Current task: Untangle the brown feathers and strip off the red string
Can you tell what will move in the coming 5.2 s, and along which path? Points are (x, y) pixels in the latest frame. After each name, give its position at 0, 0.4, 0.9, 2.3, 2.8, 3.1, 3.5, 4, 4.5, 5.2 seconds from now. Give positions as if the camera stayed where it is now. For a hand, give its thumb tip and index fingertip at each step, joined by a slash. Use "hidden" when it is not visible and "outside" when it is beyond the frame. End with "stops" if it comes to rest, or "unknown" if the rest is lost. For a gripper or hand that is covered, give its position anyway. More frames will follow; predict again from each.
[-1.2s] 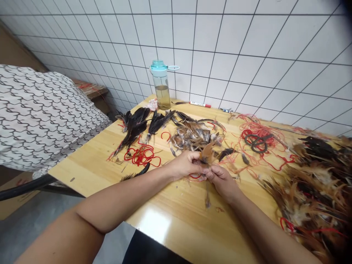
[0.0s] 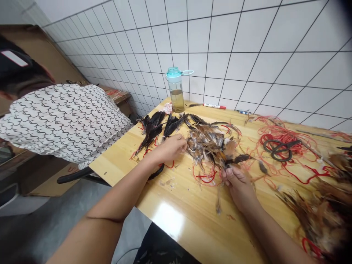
left hand: (182, 148)/(184, 151) (224, 164)/(219, 161) (226, 172)/(221, 167) (205, 162)/(206, 164) (209, 169)/(208, 171) (210, 170)/(207, 171) (213, 162)/(213, 164) (214, 165)/(220, 166) (217, 170)/(217, 172) (219, 167)/(222, 165)
right hand: (226, 168)/(224, 177) (228, 166)/(223, 173) (222, 169)/(225, 178) (225, 167)/(226, 179) (222, 170)/(221, 179) (220, 172)/(218, 179) (221, 171)/(219, 178) (226, 167)/(224, 172) (222, 171)/(219, 176) (219, 171)/(222, 179)

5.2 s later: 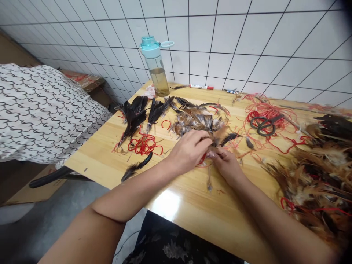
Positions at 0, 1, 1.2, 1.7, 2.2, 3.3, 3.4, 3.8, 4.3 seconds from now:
left hand: (208, 148)/(211, 145) (213, 156)/(208, 156) (212, 152)/(204, 153) (182, 127)/(184, 127) (174, 131)/(173, 134) (210, 150)/(203, 150) stops
right hand: (208, 152)/(211, 159) (205, 158)/(207, 165) (206, 157)/(205, 163) (209, 152)/(211, 161) (211, 149)/(211, 157) (207, 153)/(205, 159) stops

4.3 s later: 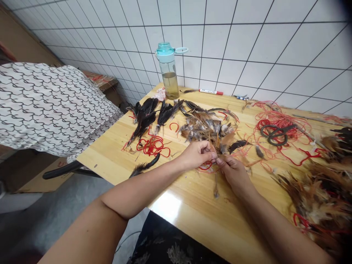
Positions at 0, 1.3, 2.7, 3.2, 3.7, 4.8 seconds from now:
left hand: (220, 155)/(213, 156) (194, 129)/(190, 134) (217, 151)/(214, 148) (218, 158)/(216, 158) (211, 154)/(211, 158) (222, 159)/(217, 165)
right hand: (216, 157)/(215, 165) (218, 156)/(217, 164) (217, 157)/(216, 163) (222, 154)/(220, 161) (218, 157)/(224, 168) (214, 161)/(214, 170)

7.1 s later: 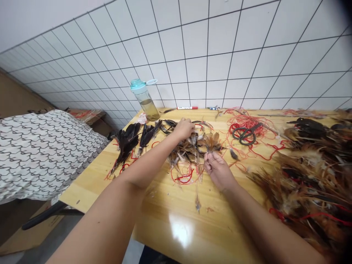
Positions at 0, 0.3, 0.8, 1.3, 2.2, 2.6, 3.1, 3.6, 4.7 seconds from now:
bunch of brown feathers: (212, 143) (214, 143) (207, 146) (200, 149) (202, 148) (199, 152) (194, 147) (197, 147) (199, 150)
left hand: (194, 130)/(194, 131) (192, 125)/(190, 127) (193, 157)/(194, 159) (192, 160)/(194, 164) (200, 161)/(199, 164) (198, 166)/(195, 167) (196, 157)/(196, 159) (199, 160)/(198, 161) (200, 162)/(198, 163)
right hand: (208, 154)/(206, 159) (209, 152)/(208, 157) (202, 156)/(200, 161) (196, 163)/(198, 171) (196, 162)/(200, 170) (192, 168)/(201, 176) (194, 165)/(197, 170) (194, 165)/(198, 170) (196, 162)/(199, 170)

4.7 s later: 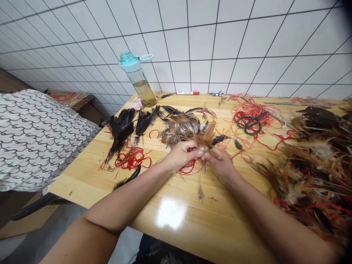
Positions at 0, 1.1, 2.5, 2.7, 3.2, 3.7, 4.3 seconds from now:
bunch of brown feathers: (205, 139) (220, 135) (215, 135) (214, 135) (214, 136) (212, 135) (209, 138)
left hand: (207, 153)/(203, 154) (201, 146)/(197, 148) (186, 139)/(186, 134) (182, 134)/(183, 135) (169, 126)/(171, 124) (168, 144)/(167, 146) (200, 144)/(194, 144)
right hand: (201, 152)/(203, 160) (214, 142)/(215, 150) (210, 146)/(211, 152) (209, 147)/(210, 152) (208, 147)/(209, 153) (208, 147)/(208, 153) (204, 149)/(201, 155)

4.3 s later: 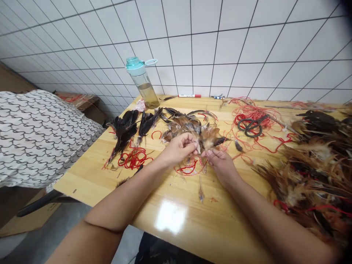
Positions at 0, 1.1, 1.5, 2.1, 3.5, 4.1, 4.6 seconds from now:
bunch of brown feathers: (210, 139) (210, 137) (210, 137) (210, 137) (209, 139) (202, 142) (201, 146)
left hand: (201, 145)/(196, 145) (167, 148)/(170, 146) (172, 147)/(175, 148) (177, 137)/(174, 138) (190, 162)/(193, 166) (190, 155)/(191, 158) (193, 157)/(193, 160)
right hand: (205, 150)/(202, 156) (206, 149)/(206, 156) (207, 149)/(206, 156) (206, 149)/(204, 157) (204, 150)/(203, 157) (201, 155)/(202, 163) (197, 159)/(202, 167)

